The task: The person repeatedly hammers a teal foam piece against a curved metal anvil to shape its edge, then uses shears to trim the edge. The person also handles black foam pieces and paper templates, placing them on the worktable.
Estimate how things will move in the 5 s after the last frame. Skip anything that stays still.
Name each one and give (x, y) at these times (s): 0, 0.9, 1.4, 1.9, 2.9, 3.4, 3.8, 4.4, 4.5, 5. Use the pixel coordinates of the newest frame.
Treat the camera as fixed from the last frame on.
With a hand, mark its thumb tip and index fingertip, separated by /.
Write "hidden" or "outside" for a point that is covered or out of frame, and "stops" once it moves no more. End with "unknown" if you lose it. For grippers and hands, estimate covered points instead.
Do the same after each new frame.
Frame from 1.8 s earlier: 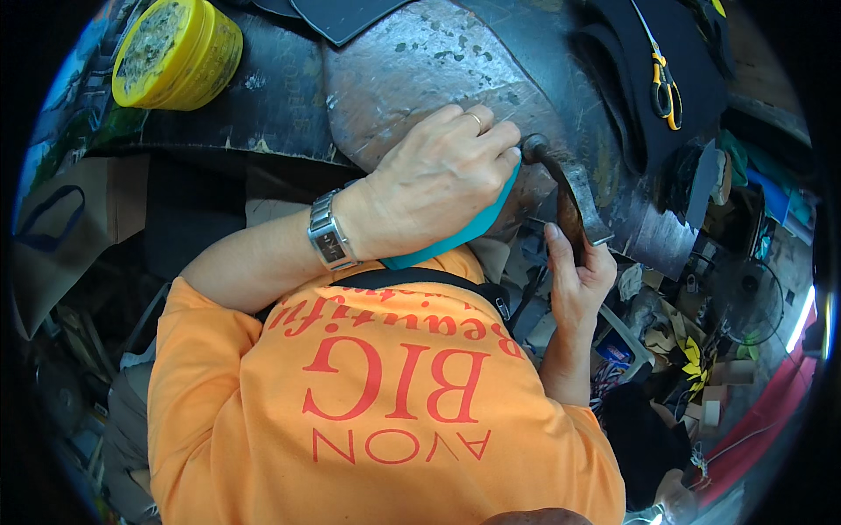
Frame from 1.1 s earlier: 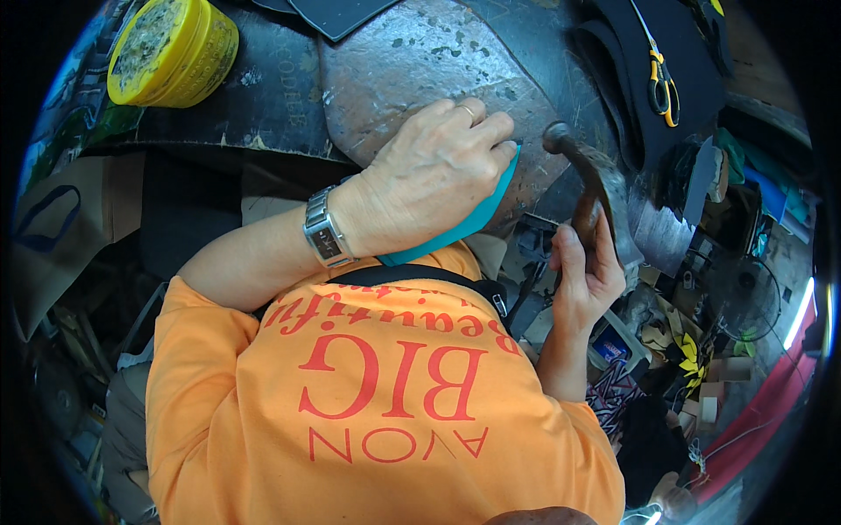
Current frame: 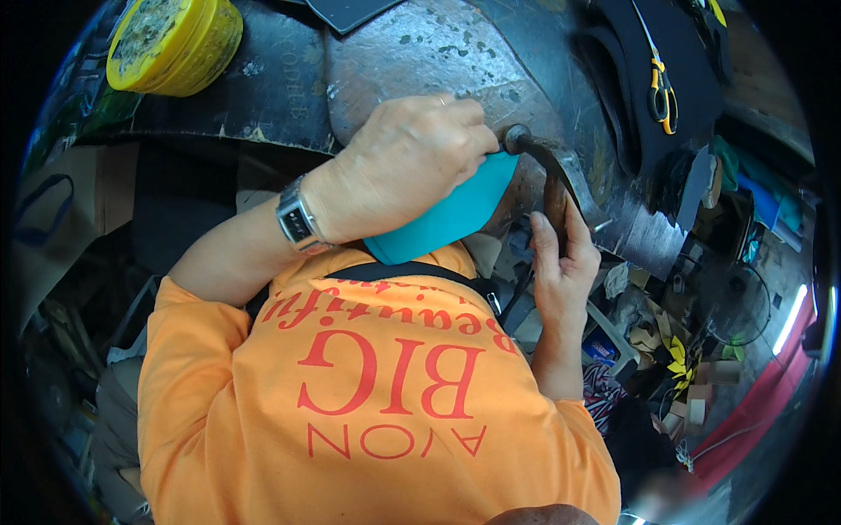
hammer with wooden handle: (555, 197) (547, 196) (574, 211) (534, 200) (521, 196) (669, 230) (534, 194) (571, 196) (563, 183) (620, 184)
teal and black foam piece: (453, 214) (447, 211) (443, 211) (440, 214) (435, 214) (502, 202) (427, 150) (430, 151) (433, 152) (535, 160)
left hand: (471, 162)/(485, 145) (460, 158)/(466, 144) (457, 163)/(461, 149) (455, 171)/(457, 149) (450, 174)/(452, 130) (447, 221)/(484, 183) (414, 111)/(428, 77) (417, 113)/(429, 75) (416, 114)/(427, 76) (488, 134)/(512, 90)
right hand: (531, 222)/(538, 204) (522, 223)/(531, 206) (530, 232)/(545, 200) (515, 224)/(535, 185) (508, 222)/(526, 184) (631, 247)/(664, 208) (519, 222)/(530, 196) (550, 220)/(570, 186) (546, 207)/(560, 179) (575, 204)/(621, 157)

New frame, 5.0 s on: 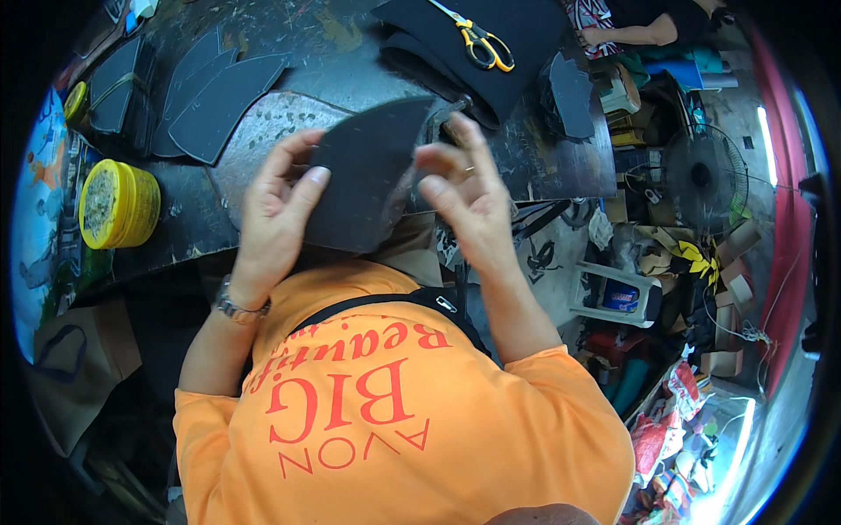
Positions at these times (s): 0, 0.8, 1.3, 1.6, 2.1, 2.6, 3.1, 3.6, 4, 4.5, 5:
hammer with wooden handle: (449, 134) (449, 134) (460, 140) (468, 145) (415, 177) (430, 167) (419, 175) (412, 171) (407, 168) (394, 173) (396, 171)
teal and black foam piece: (365, 171) (560, 97) (571, 97) stops
teal and black foam piece: (223, 108) (247, 85) (329, 175) (346, 217) (340, 224) (357, 244) stops
left hand: (325, 175)/(326, 134) (245, 107)/(219, 80) (302, 163)/(299, 125) (332, 205)/(324, 167) (350, 165)/(348, 144) (349, 186)/(362, 165) (350, 192)/(363, 163) (350, 190)/(360, 163) (349, 192)/(355, 170) (348, 191)/(352, 172) (339, 195)/(341, 179)
right hand: (430, 180)/(456, 119) (561, 75)/(583, 52) (476, 165)/(475, 129) (469, 170)/(473, 142) (428, 196)/(426, 172) (440, 195)/(441, 170) (432, 199)/(433, 169) (428, 195)/(427, 163) (426, 190)/(425, 158) (422, 191)/(423, 163) (415, 190)/(415, 168)

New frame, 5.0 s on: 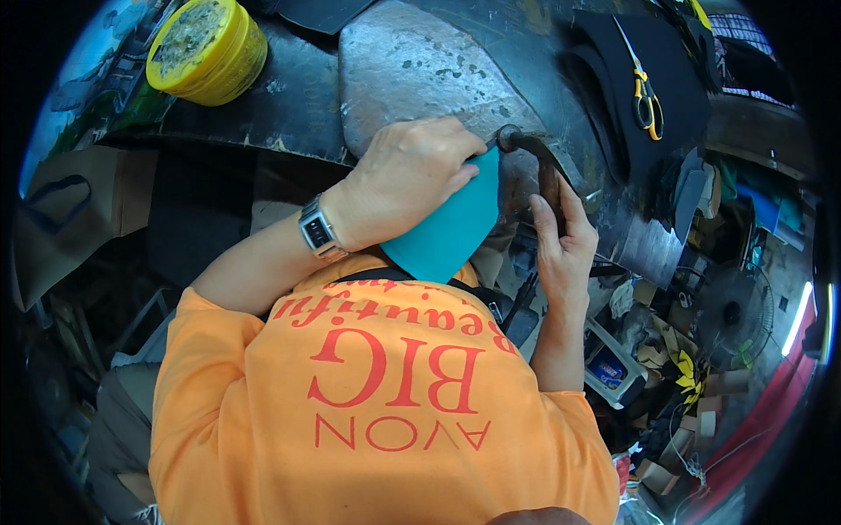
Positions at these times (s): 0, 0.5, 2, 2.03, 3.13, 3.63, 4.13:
hammer with wooden handle: (549, 184) (546, 186) (535, 193) (535, 193) (530, 198) (516, 204) (586, 181)
teal and black foam piece: (449, 223) (447, 227) (439, 231) (439, 231) (435, 238) (441, 243) (458, 194)
left hand: (468, 166)/(477, 151) (466, 171)/(477, 155) (454, 179)/(456, 161) (454, 180)/(456, 161) (459, 189)/(455, 164) (449, 216)/(446, 193) (457, 249)/(489, 211)
right hand: (535, 200)/(542, 179) (533, 206)/(544, 179) (521, 210)/(529, 188) (520, 211)/(529, 189) (518, 219)/(524, 191) (506, 222)/(513, 191) (561, 211)/(584, 172)

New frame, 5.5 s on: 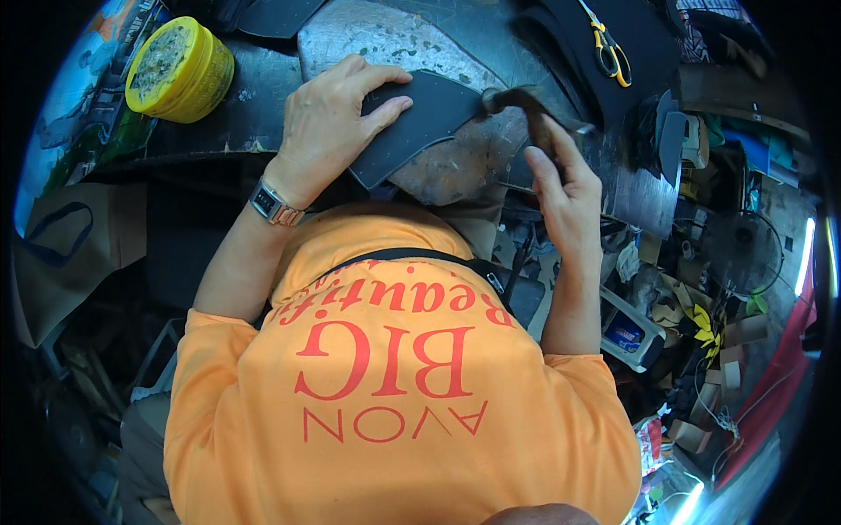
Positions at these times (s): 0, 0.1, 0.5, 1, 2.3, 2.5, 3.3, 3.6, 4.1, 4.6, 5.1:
hammer with wooden handle: (541, 134) (566, 126) (576, 144) hidden hidden hidden (571, 155) stops
teal and black foam piece: (415, 126) (417, 124) (403, 101) (559, 137) (668, 136) stops
teal and black foam piece: (279, 14) (279, 14) (279, 14) (279, 14) outside outside (420, 175) (411, 188) (421, 194) (426, 199) (430, 199)
left hand: (406, 103)/(401, 81) (406, 103)/(401, 82) (367, 80)/(369, 35) (484, 161)/(509, 121) (394, 114)/(403, 104) (396, 116)/(402, 104) (433, 155)/(429, 116) (435, 134)/(439, 105) (434, 136)/(456, 120) (435, 142)/(457, 124) (437, 144)/(457, 125)
right hand: (528, 152)/(535, 128) (543, 152)/(551, 121) (561, 152)/(579, 135) (596, 144)/(638, 111) outside outside (499, 140)/(495, 105) (481, 161)/(468, 131) (494, 110)/(517, 74) (483, 116)/(505, 70) (484, 118)/(503, 73)

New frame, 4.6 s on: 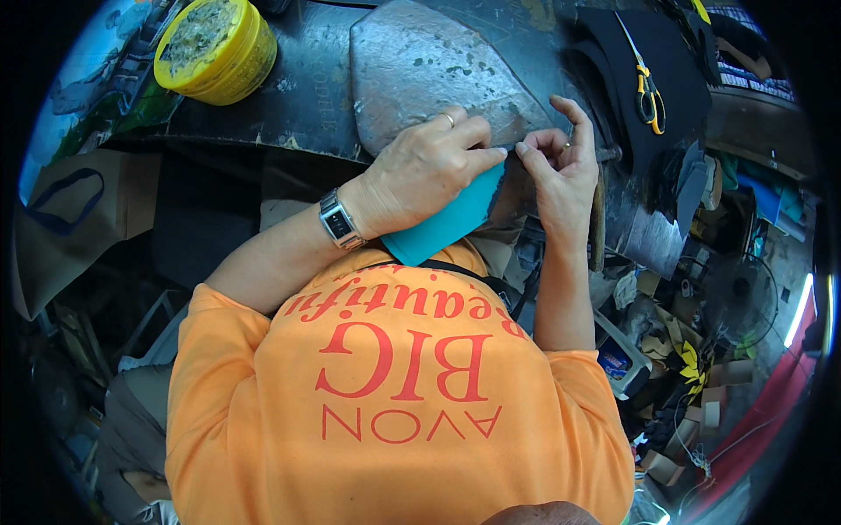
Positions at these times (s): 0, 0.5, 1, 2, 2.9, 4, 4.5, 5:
hammer with wooden handle: (599, 197) (599, 197) (599, 197) (577, 178) (539, 178) (535, 188) (530, 184) (516, 193)
left hand: (473, 165)/(498, 151) (476, 167)/(498, 151) (477, 163)/(497, 149) (478, 160)/(493, 147) (466, 158)/(469, 148) (458, 159)/(457, 147) (453, 162)/(462, 135) (451, 159)/(460, 95)
right hand: (523, 145)/(551, 102) (523, 147)/(550, 106) (520, 140)/(529, 99) (558, 199)/(572, 167) (543, 201)/(554, 173) (522, 212)/(529, 188) (516, 208)/(521, 196) (517, 214)/(527, 185)

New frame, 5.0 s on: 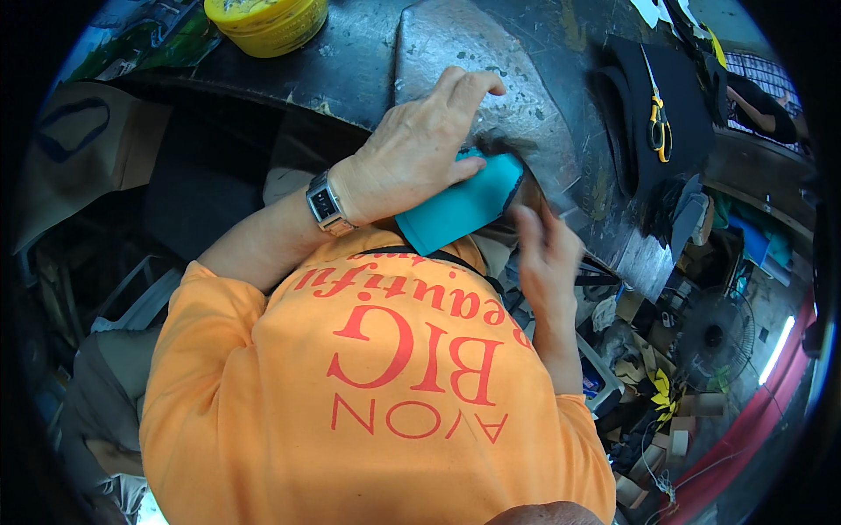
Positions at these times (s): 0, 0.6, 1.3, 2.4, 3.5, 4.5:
hammer with wooden handle: (532, 194) (670, 222) (560, 207) (608, 185) (605, 202) (605, 202)
teal and black foam piece: (460, 205) (518, 169) (463, 141) (463, 141) (688, 220) (688, 220)
left hand: (475, 152)/(498, 93) (485, 194)/(515, 168) (465, 110)/(476, 83) (464, 113)/(472, 86) (475, 141)/(491, 130) outside
right hand: (530, 215)/(542, 189) (642, 242)/(661, 202) (538, 221)/(547, 189) (597, 201)/(611, 185) (695, 239)/(718, 239) (534, 147)/(554, 121)

